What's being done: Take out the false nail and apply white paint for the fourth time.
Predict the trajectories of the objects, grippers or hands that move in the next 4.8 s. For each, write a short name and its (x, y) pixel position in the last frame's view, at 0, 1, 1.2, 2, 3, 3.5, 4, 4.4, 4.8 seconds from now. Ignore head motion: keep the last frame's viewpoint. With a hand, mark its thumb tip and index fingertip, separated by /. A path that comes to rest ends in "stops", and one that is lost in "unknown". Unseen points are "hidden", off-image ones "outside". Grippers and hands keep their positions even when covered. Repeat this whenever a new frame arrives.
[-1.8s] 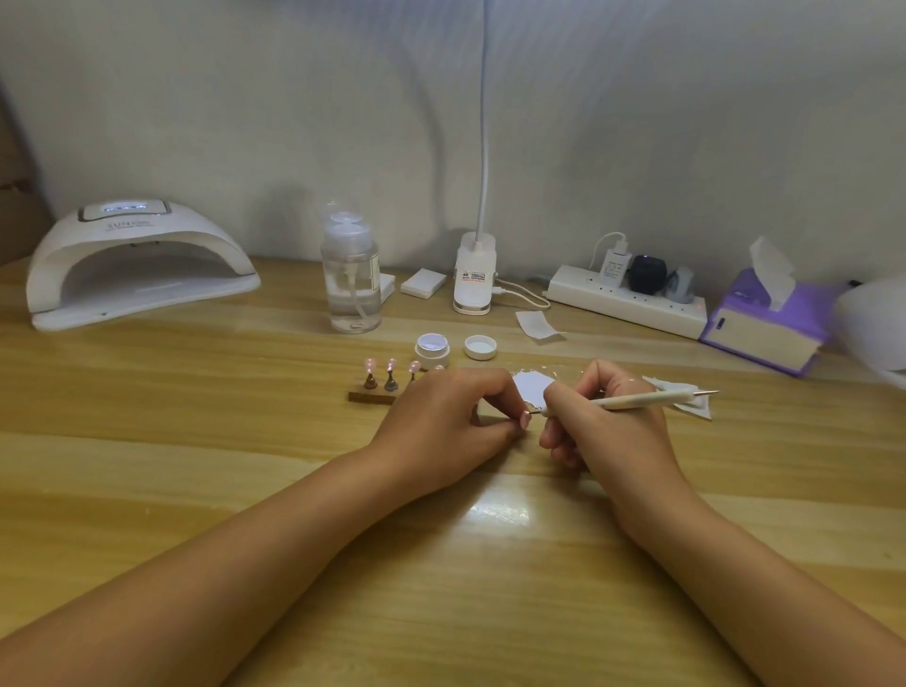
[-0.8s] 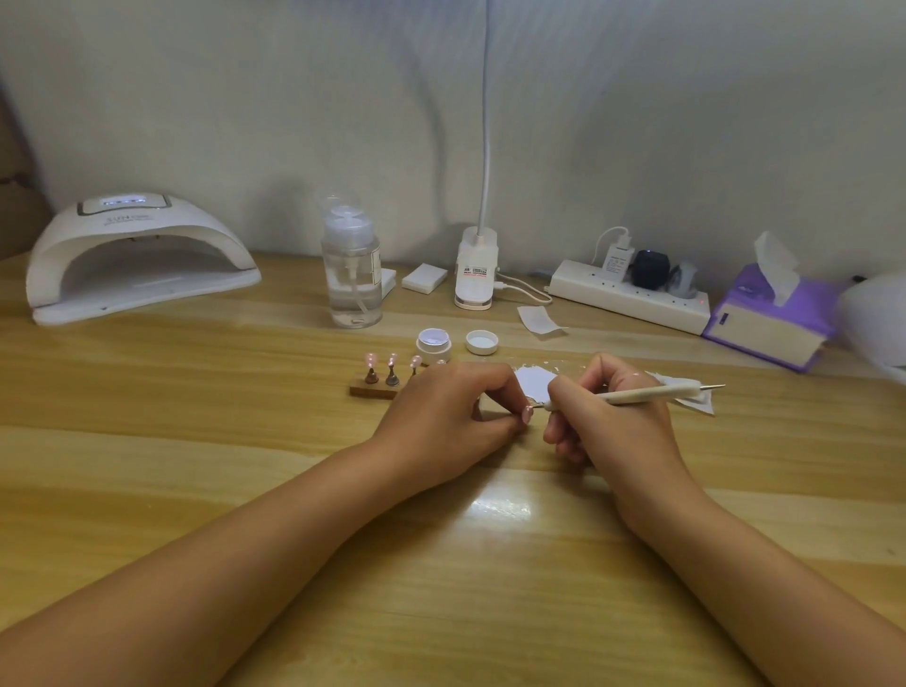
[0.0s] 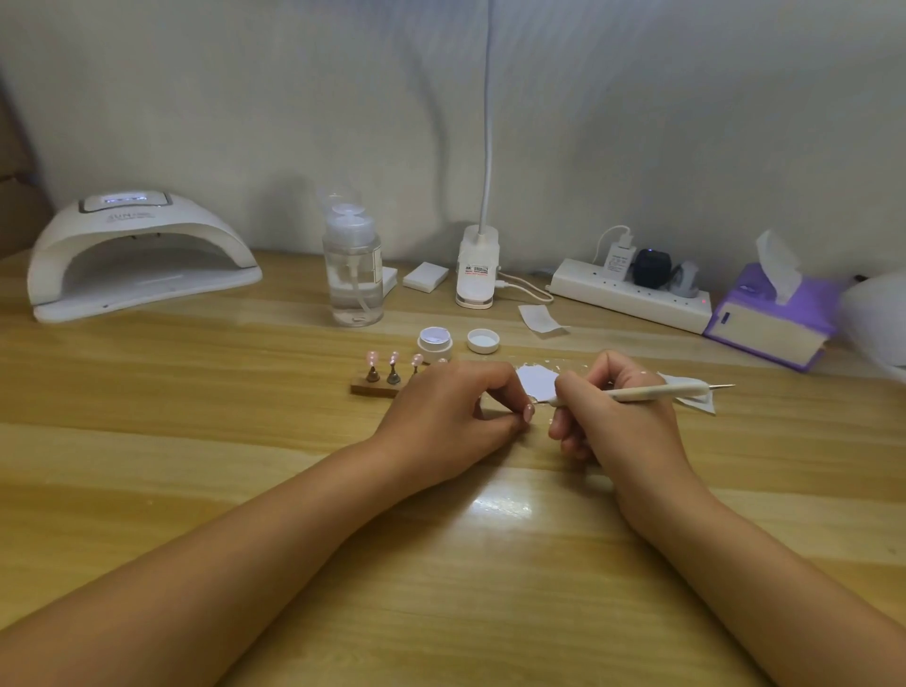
cream dotting pen: (637, 394) (626, 393) (653, 384) (625, 399) (625, 399) (666, 382) (635, 390) (631, 392) (658, 375)
right hand: (557, 384)/(584, 398) (569, 368)/(596, 388) (599, 333)/(607, 347) (548, 393)/(574, 404) (549, 395)/(574, 404) (599, 322)/(613, 343) (579, 368)/(600, 390) (575, 366)/(594, 389) (601, 327)/(604, 335)

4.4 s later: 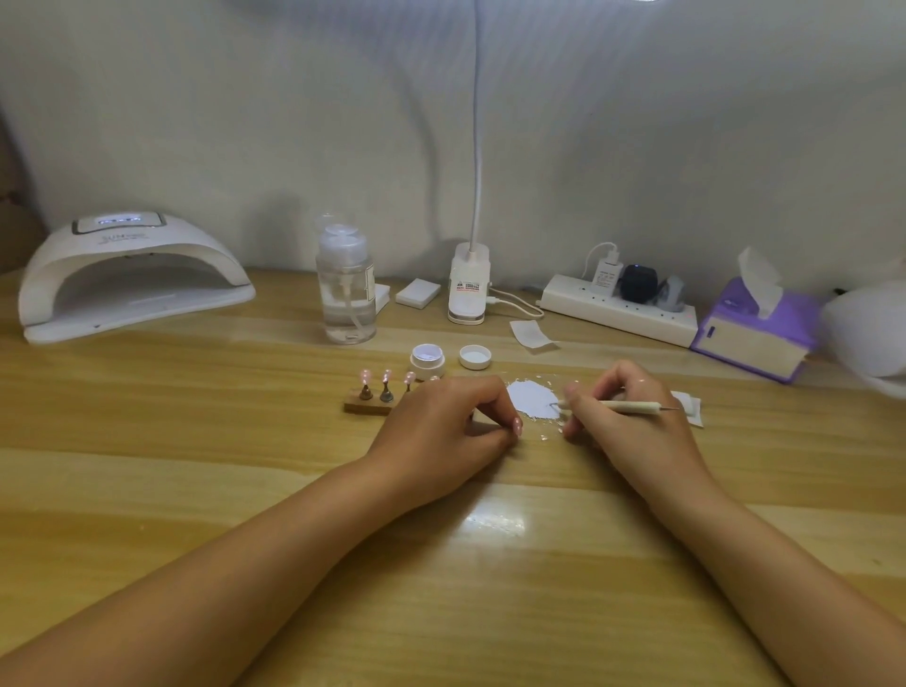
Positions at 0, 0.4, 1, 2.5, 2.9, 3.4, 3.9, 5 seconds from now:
cream dotting pen: (620, 407) (645, 390) (629, 405) (618, 410) (629, 408) (619, 411) stops
right hand: (564, 382)/(584, 404) (589, 344)/(592, 351) (553, 397)/(579, 412) (542, 410)/(567, 420) (551, 403)/(574, 416) (541, 404)/(565, 417) (540, 402)/(564, 415) (538, 411)/(561, 422)

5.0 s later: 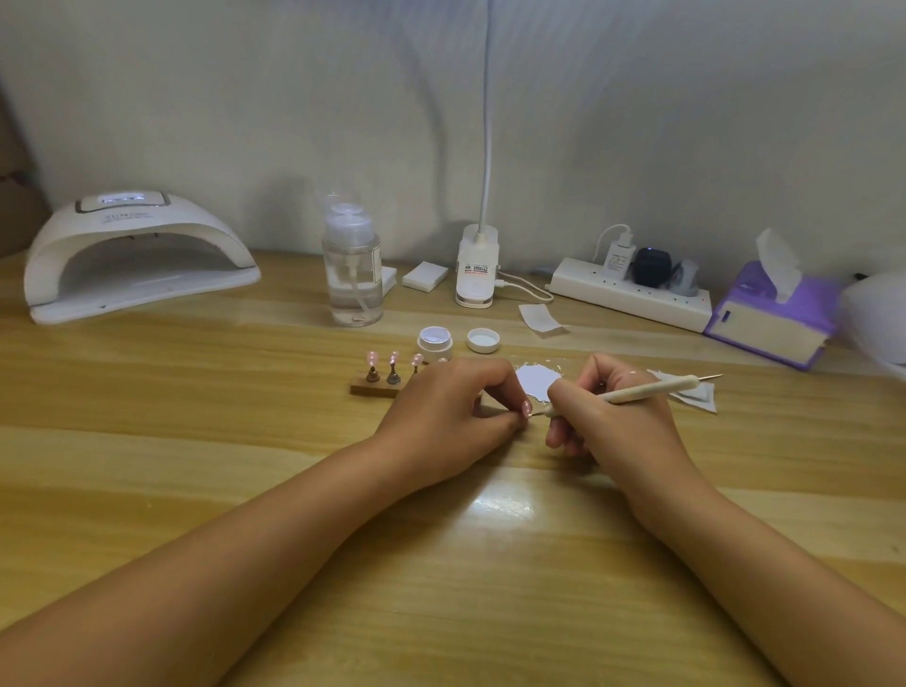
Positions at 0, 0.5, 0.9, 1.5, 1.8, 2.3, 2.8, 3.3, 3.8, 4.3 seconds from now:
cream dotting pen: (630, 394) (629, 394) (653, 388) (629, 388) (601, 391) (560, 408) (565, 414) (594, 394) (565, 411) (554, 417)
pink false nail on metal peg: (527, 408) (526, 407) (528, 409) (534, 392) (523, 366) (519, 368) (523, 374) (543, 365) (518, 375) (505, 377)
wooden holder with false nails: (398, 388) (398, 388) (398, 388) (398, 388) (398, 388) (398, 388) (398, 388) (411, 389) (425, 391) (429, 394)
left hand: (520, 416)/(528, 415) (518, 417)/(527, 417) (523, 416)/(528, 415) (533, 399)/(536, 393) (518, 373)/(526, 368) (508, 370)/(514, 362) (515, 373)/(518, 365) (485, 351)/(485, 313) (390, 402)/(391, 358) (388, 395)/(404, 376)
right hand: (548, 395)/(572, 405) (550, 396)/(571, 406) (572, 363)/(593, 386) (580, 351)/(566, 349) (565, 390)/(550, 352) (516, 398)/(525, 367) (521, 394)/(528, 376) (541, 375)/(554, 358) (516, 389)/(525, 377) (503, 394)/(511, 377)

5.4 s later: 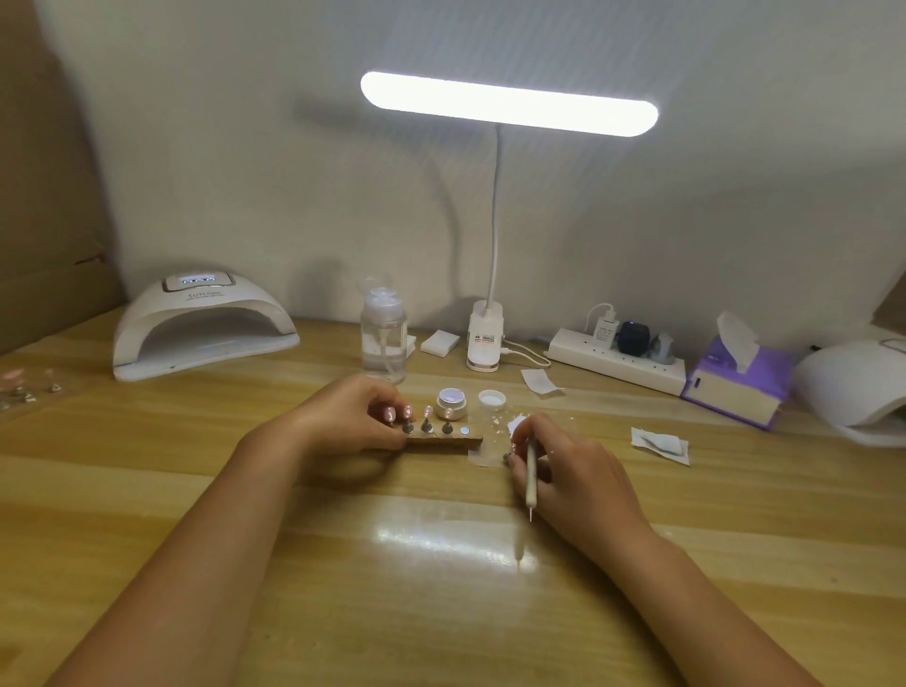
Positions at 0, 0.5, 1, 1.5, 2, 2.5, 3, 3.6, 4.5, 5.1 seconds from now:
cream dotting pen: (531, 470) (532, 471) (531, 469) (528, 465) (543, 459) (589, 434) (587, 441) (587, 440) (654, 457) (539, 395)
pink false nail on metal peg: (510, 456) (511, 450) (505, 444) (500, 450) (514, 434) (563, 414) (564, 418) (562, 418) (643, 437) (641, 434)
wooden holder with false nails: (432, 439) (442, 443) (461, 457) (466, 455) (477, 438) (520, 410) (522, 413) (521, 416) (608, 430) (626, 438)
left hand: (403, 440)/(414, 424) (415, 445)/(424, 426) (430, 456)/(439, 440) (435, 456)/(441, 440) (444, 441)/(462, 421) (490, 417)/(506, 397) (492, 418)/(505, 400) (489, 423)/(500, 407) (459, 409)/(435, 378) (450, 401)/(426, 392)
right hand: (509, 459)/(515, 448) (512, 457)/(516, 445) (505, 459)/(507, 437) (501, 462)/(507, 421) (515, 458)/(527, 417) (556, 433)/(575, 395) (558, 429)/(567, 415) (557, 441)/(565, 411) (631, 446)/(651, 440) (505, 398)/(528, 377)

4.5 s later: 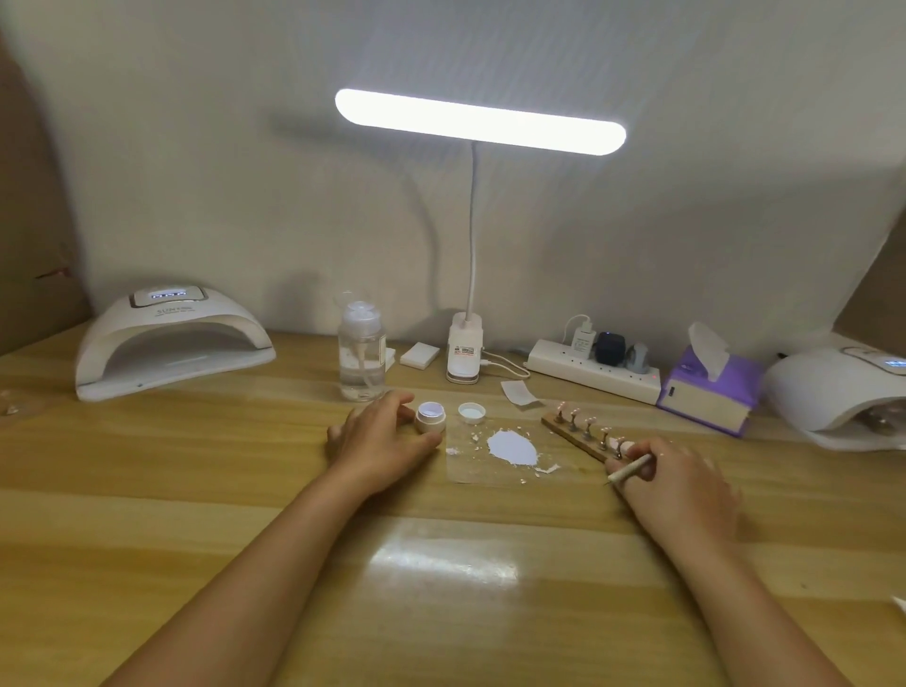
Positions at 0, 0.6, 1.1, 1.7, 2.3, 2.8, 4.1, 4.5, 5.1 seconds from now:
cream dotting pen: (631, 467) (517, 408) (485, 397) (557, 439) (564, 437) (571, 437) (562, 454) (541, 458) (572, 458)
wooden holder with false nails: (586, 442) (549, 425) stops
small white paint jar: (430, 416) (421, 411) (427, 402) (485, 426) (499, 433) (502, 436) (506, 434) (496, 439) (442, 419)
round white jar lid: (471, 412) (471, 412) (470, 400) (518, 423) (509, 422) (513, 427) (516, 428) (505, 435) (442, 409)
left hand: (439, 423)/(414, 392) (430, 416)/(405, 407) (439, 409)/(421, 395) (490, 450)/(485, 413) (509, 447)/(510, 420) (515, 444)/(518, 420) (525, 452)/(512, 418) (516, 451)/(502, 419) (452, 417)/(439, 406)
right hand: (609, 457)/(628, 450) (484, 412)/(507, 390) (461, 402)/(477, 375) (500, 441)/(534, 401) (516, 434)/(517, 412) (523, 441)/(521, 411) (525, 419)/(520, 437) (514, 419)/(518, 444) (566, 457)/(548, 442)

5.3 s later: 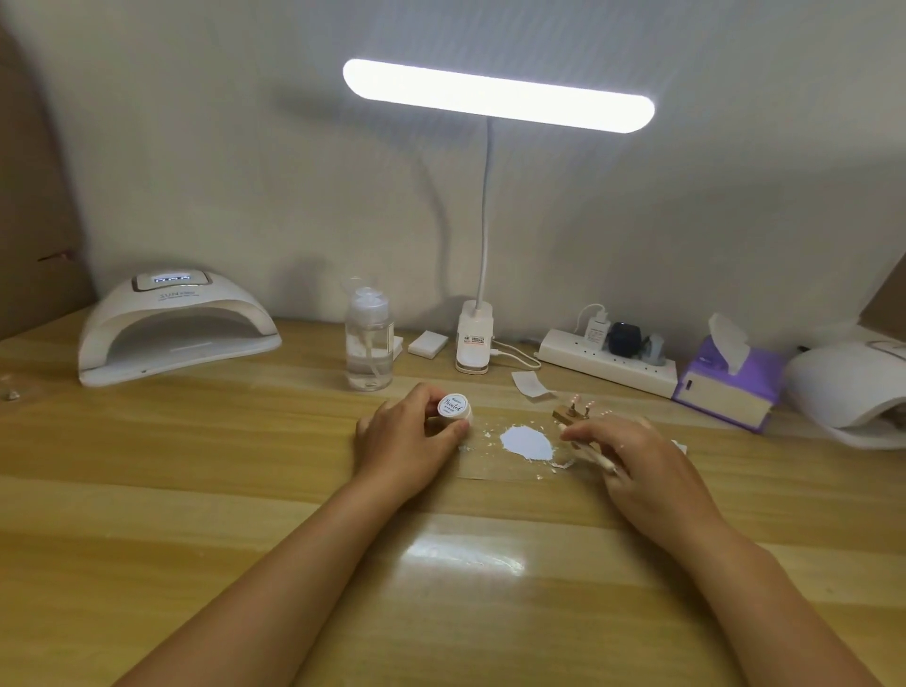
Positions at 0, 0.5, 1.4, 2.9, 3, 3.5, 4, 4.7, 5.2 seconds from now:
cream dotting pen: (592, 455) (575, 465) stops
pink false nail on metal peg: hidden hidden (663, 390) (620, 385) (618, 385) (608, 382) (612, 383) hidden hidden
wooden holder with false nails: (573, 418) (599, 431) (626, 391) (574, 402) (574, 403) (569, 404) (579, 406) outside (891, 434)
white paper wipes: (681, 448) (671, 446) (658, 444) (603, 469) (595, 464) hidden hidden (646, 458) (646, 458)
left hand: (464, 411)/(448, 399) (465, 412)/(437, 389) (502, 390)/(489, 366) (518, 396)/(544, 405) (516, 399)/(542, 405) (521, 412)/(546, 410) (537, 421)/(556, 420) (514, 420)/(523, 431) (501, 418)/(512, 440)
right hand: (601, 454)/(559, 430) (646, 435)/(614, 409) (659, 401)/(665, 399) (606, 445)/(606, 444) (583, 459)/(593, 458) (604, 413)/(623, 389) (532, 433)/(628, 367) (833, 455)/outside (827, 449)/outside

